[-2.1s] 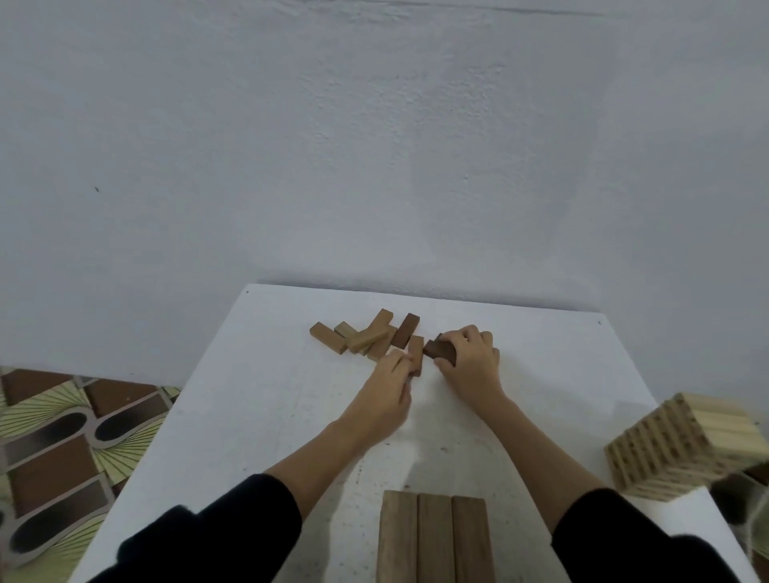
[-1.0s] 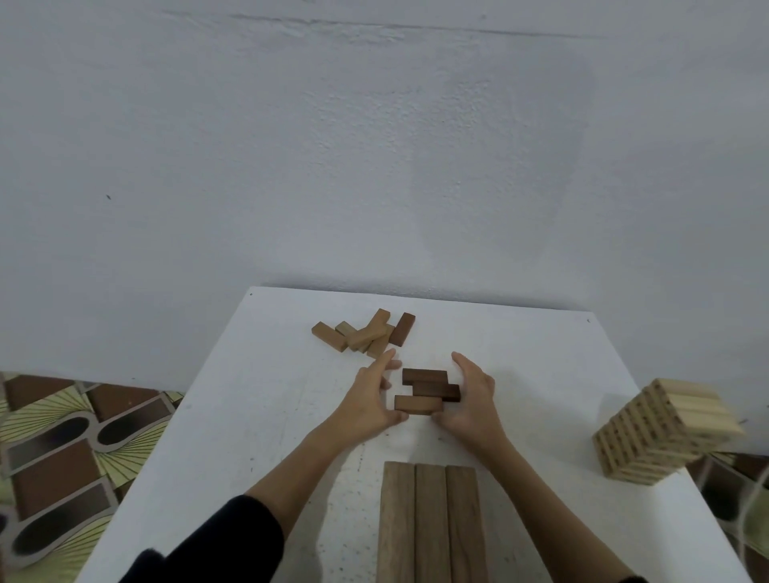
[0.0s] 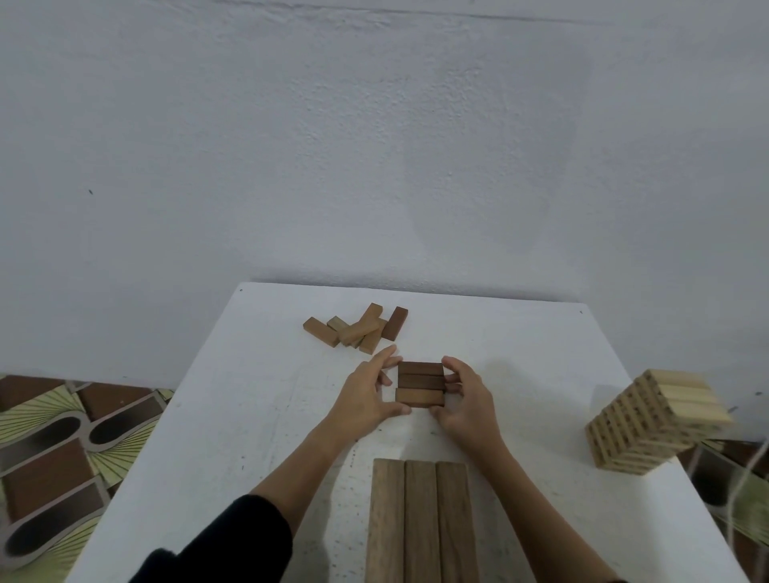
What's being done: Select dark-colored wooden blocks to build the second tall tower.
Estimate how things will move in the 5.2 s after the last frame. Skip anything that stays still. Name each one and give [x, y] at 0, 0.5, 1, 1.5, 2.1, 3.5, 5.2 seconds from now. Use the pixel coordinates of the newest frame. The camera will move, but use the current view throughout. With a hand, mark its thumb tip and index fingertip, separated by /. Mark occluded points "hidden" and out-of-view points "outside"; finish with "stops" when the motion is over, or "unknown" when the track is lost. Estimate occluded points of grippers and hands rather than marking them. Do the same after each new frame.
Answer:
set of three dark brown wooden blocks: [421, 382] [422, 383] [422, 384] [425, 345] [427, 493] [426, 510] [424, 514]
left hand: [412, 412]/[395, 346] [416, 412]/[395, 343] [412, 410]/[395, 347] [408, 377]/[385, 293] [400, 545]/[374, 390] outside/[384, 403] outside/[382, 432]
right hand: [432, 404]/[442, 359] [432, 405]/[443, 358] [434, 407]/[443, 354] [436, 380]/[459, 298] outside/[470, 414] outside/[455, 430] [435, 580]/[463, 437]

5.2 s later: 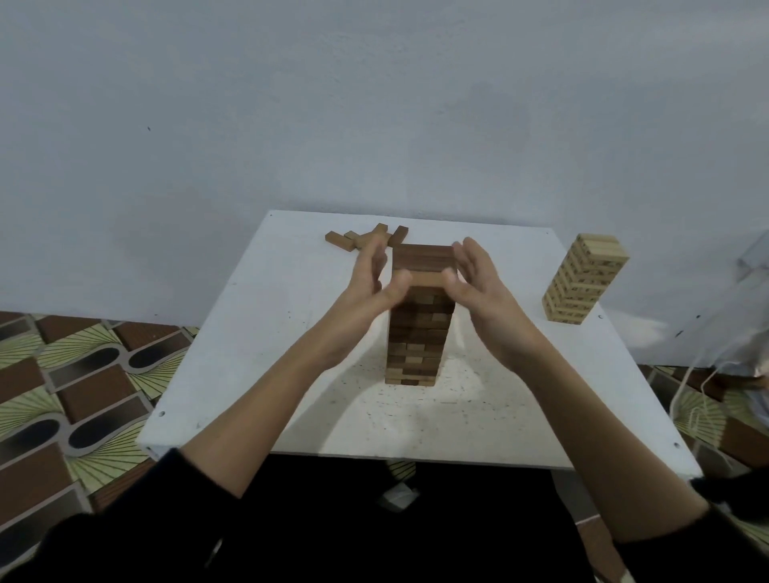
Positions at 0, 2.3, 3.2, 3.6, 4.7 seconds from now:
set of three dark brown wooden blocks: [424, 264] [425, 290] stops
set of two brown wooden blocks and one dark reddish block: [390, 238] [390, 238] [385, 234] [396, 246] [406, 265]
left hand: [418, 268]/[397, 237] [338, 226]/[355, 229] [361, 245]/[372, 239] [377, 254]/[386, 245] [414, 283]/[401, 239]
right hand: [431, 271]/[448, 242] [475, 222]/[459, 222] [384, 260]/[374, 244] [405, 266]/[392, 256] [404, 282]/[410, 241]

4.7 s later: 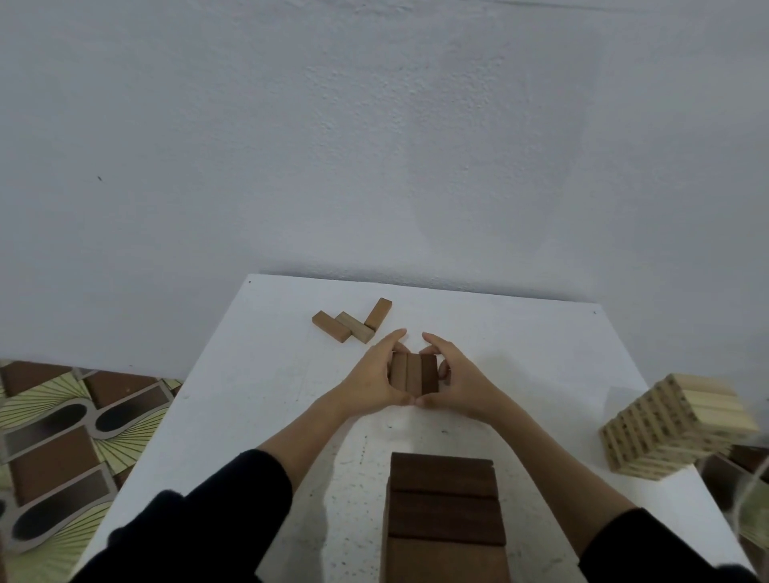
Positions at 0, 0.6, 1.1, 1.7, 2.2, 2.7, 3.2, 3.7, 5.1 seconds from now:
set of two brown wooden blocks and one dark reddish block: [415, 373] [414, 378] [414, 379] [453, 366] [450, 514] [451, 515] [450, 513] [448, 500] [450, 529]
left hand: [424, 400]/[409, 331] [416, 406]/[406, 337] [421, 409]/[410, 332] [448, 398]/[435, 253] [446, 553]/[428, 368] [439, 578]/[416, 386] [449, 573]/[415, 387] [444, 561]/[406, 382] [446, 581]/[394, 435]
right hand: [411, 397]/[420, 334] [409, 403]/[415, 339] [412, 405]/[415, 338] [451, 405]/[450, 286] [447, 569]/[444, 416] outside/[460, 415] outside/[456, 413] [444, 573]/[455, 412] outside/[456, 463]

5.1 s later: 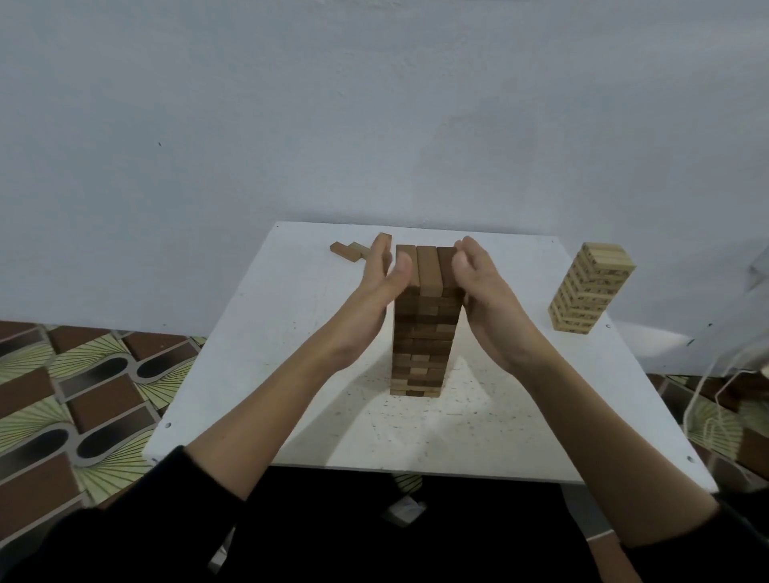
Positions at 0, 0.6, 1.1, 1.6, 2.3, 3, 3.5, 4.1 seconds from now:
set of two brown wooden blocks and one dark reddish block: [429, 268] [430, 269] [429, 270] [430, 269] [431, 268] [434, 298] stops
left hand: [424, 257]/[397, 252] [432, 298]/[397, 218] [431, 303]/[397, 219] [385, 227]/[400, 234] [381, 233]/[410, 238] [355, 288]/[328, 263] [378, 274]/[352, 245] [384, 274]/[377, 248]
right hand: [441, 257]/[433, 252] [430, 306]/[445, 226] [428, 304]/[444, 226] [480, 228]/[437, 241] [483, 231]/[419, 256] [417, 263]/[411, 252] [389, 261]/[376, 235] [396, 267]/[375, 258]

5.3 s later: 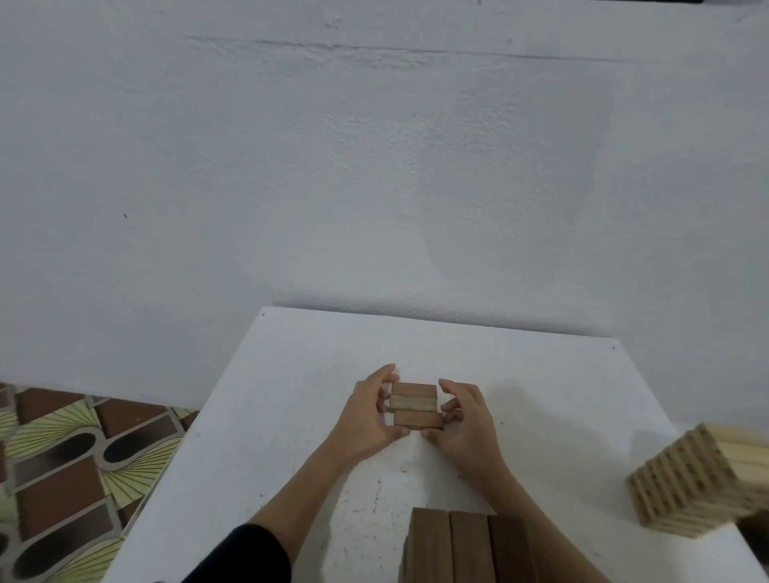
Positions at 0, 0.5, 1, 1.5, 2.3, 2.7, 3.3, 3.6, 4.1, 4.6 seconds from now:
set of three lighter brown wooden blocks: [415, 405] [414, 404] [414, 404] [414, 404] [417, 391] [441, 343] [471, 414] [477, 425] [466, 422] [468, 419]
left hand: [410, 432]/[395, 368] [410, 433]/[396, 369] [410, 430]/[396, 368] [410, 432]/[394, 364] [412, 427]/[397, 354] [431, 405]/[400, 299] outside/[420, 418] outside/[433, 436] outside/[437, 447] outside/[445, 456]
right hand: [423, 433]/[436, 382] [425, 431]/[435, 386] [423, 430]/[436, 381] [422, 434]/[437, 364] [426, 424]/[432, 352] [452, 403]/[474, 297] outside/[502, 460] outside/[510, 477] outside/[508, 483] outside/[514, 474]

